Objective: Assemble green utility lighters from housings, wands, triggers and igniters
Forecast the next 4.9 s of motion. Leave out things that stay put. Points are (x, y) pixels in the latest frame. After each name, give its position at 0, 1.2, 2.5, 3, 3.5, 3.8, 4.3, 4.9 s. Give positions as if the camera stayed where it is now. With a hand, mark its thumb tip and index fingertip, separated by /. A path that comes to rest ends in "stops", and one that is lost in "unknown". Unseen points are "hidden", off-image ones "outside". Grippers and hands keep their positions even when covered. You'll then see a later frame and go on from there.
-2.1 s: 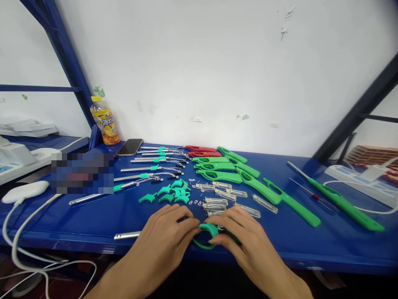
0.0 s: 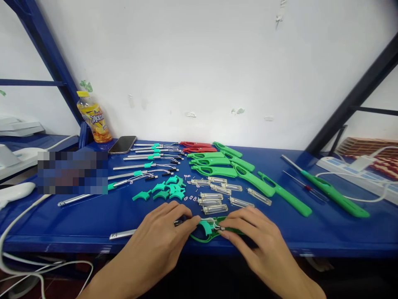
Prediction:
left hand: (186, 225)/(204, 220) (195, 233)/(214, 225) (168, 227)/(184, 225) (145, 235)/(185, 216) (147, 234)/(188, 218) (170, 226)/(185, 213) (164, 228)/(187, 223) (161, 228)/(191, 223)

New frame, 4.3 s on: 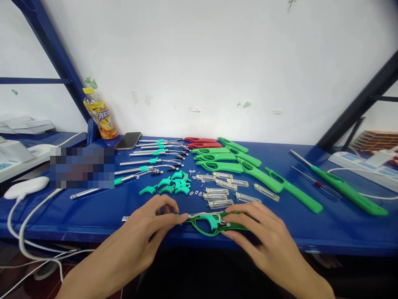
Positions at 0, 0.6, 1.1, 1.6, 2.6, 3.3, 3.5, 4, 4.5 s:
green lighter body with metal wand and teal trigger: (206, 222) (206, 222) (206, 222) (207, 221) (212, 222) (214, 222) (217, 221) (206, 220) (206, 220)
clear plastic fuel tank: (267, 193) (267, 193) (267, 193) (267, 193) (267, 193) (267, 193) (267, 193) (263, 190) (284, 150)
left hand: (171, 222)/(193, 217) (167, 221)/(197, 217) (165, 216)/(192, 217) (188, 220)/(201, 209) (201, 218)/(213, 221) (197, 218)/(218, 215) (199, 219)/(219, 215) (192, 185)/(199, 188) (199, 188)/(201, 194)
right hand: (227, 231)/(223, 225) (228, 230)/(225, 226) (227, 230)/(225, 227) (228, 229)/(223, 226) (226, 228)/(219, 219) (225, 232)/(225, 216) (250, 221)/(243, 204) (262, 188)/(261, 190) (293, 150)/(287, 154)

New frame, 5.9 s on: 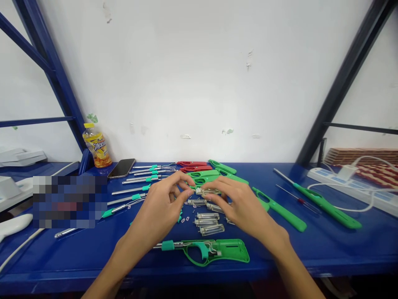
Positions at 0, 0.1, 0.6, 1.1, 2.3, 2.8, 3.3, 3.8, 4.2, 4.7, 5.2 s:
green lighter body with metal wand and teal trigger: (197, 248) (197, 248) (197, 248) (197, 248) (197, 248) (197, 248) (207, 251) stops
clear plastic fuel tank: (205, 192) (205, 191) (203, 192) (204, 194) (202, 194) (241, 182) (227, 225) (226, 244) (228, 235) (222, 236) (221, 237)
small pale plastic ring: (193, 190) (193, 191) (193, 192) (193, 194) (196, 193) (239, 175) (223, 220) hidden hidden hidden hidden
left hand: (193, 188)/(193, 189) (195, 189)/(193, 191) (195, 191)/(189, 194) (199, 188)/(189, 192) (201, 191)/(175, 196) (203, 189)/(196, 198) (203, 238)/(217, 242) (207, 240)/(222, 237) (204, 237)/(218, 236) stops
right hand: (206, 194)/(200, 191) (206, 193)/(200, 189) (205, 193)/(199, 190) (206, 195)/(199, 191) (217, 195)/(199, 188) (240, 190)/(235, 190) (224, 241)/(229, 241) (226, 238)/(222, 247) (230, 228)/(235, 247) (223, 229)/(230, 248) (222, 231)/(230, 249)

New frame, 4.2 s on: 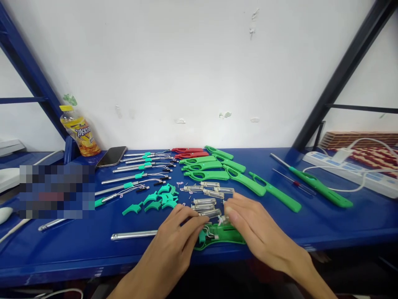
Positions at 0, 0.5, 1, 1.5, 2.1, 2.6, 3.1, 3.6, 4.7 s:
clear plastic fuel tank: (225, 220) (219, 221) (218, 223) (217, 225) (218, 225) (218, 225) (217, 223) (220, 226) (222, 230)
left hand: (200, 224)/(214, 222) (201, 225)/(213, 223) (200, 224)/(213, 225) (201, 227)/(212, 227) (201, 226)/(211, 229) (199, 225)/(210, 228) (199, 224)/(208, 220) (200, 242)/(207, 228) (195, 240)/(212, 234)
right hand: (227, 214)/(231, 231) (220, 214)/(226, 232) (218, 217)/(227, 233) (214, 227)/(222, 234) (213, 231)/(221, 232) (212, 230)/(220, 233) (216, 226)/(212, 220) (219, 228)/(219, 226) (226, 229)/(212, 216)

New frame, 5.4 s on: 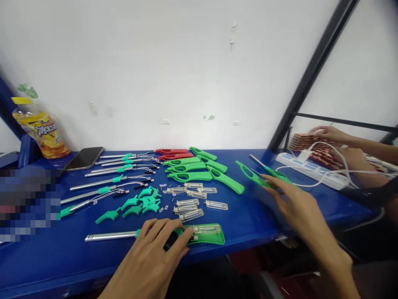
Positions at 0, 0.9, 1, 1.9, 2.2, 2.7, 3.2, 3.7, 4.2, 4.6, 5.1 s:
green lighter body with metal wand and teal trigger: (190, 235) (173, 241) (174, 241) (177, 234) (177, 234) (175, 239) (174, 239) (174, 240) (176, 242) (176, 241) (188, 235)
green housing cover half: (261, 182) (189, 235) (189, 235) (192, 213) (194, 213) (191, 233) (190, 233) (189, 235) (191, 238) (190, 238) (203, 231)
left hand: (177, 242)/(195, 227) (154, 230)/(169, 229) (155, 229)/(168, 227) (150, 204)/(156, 206) (153, 206)/(158, 209) (158, 228)/(167, 224) (157, 231)/(164, 228) (155, 232)/(168, 228) (166, 241)/(165, 234) (143, 233)/(150, 219) (158, 237)/(173, 226)
right hand: (267, 186)/(261, 177) (207, 241)/(191, 229) (207, 241)/(192, 228) (210, 194)/(199, 209) (213, 191)/(201, 207) (213, 241)/(208, 232) (210, 241)/(202, 232) (211, 243)/(199, 231) (216, 246)/(200, 235) (214, 248)/(205, 238) (224, 239)/(206, 217)

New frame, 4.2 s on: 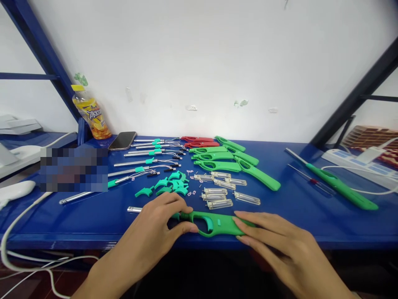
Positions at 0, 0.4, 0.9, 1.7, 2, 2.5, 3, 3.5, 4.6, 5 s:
green lighter body with metal wand and teal trigger: (204, 225) (204, 224) (217, 221) (216, 223) (231, 226) (225, 228) (223, 229) (233, 236) (188, 220) (171, 215)
green housing cover half: (220, 224) (220, 224) (234, 220) (234, 225) (251, 227) (245, 229) (243, 229) (254, 236) (203, 224) (186, 220)
left hand: (194, 222)/(193, 215) (175, 211)/(179, 199) (189, 218)/(203, 209) (190, 215)/(208, 210) (208, 227)/(219, 212) (187, 222)/(197, 229) (185, 228)/(197, 233) (200, 232)/(210, 222) unknown
right hand: (247, 237)/(230, 223) (244, 239)/(234, 227) (255, 233)/(236, 207) (250, 235)/(232, 214) (265, 239)/(246, 211) (253, 237)/(243, 215) (253, 237)/(242, 214) (261, 246)/(249, 221) (322, 170)/(323, 173) (315, 175)/(320, 184)

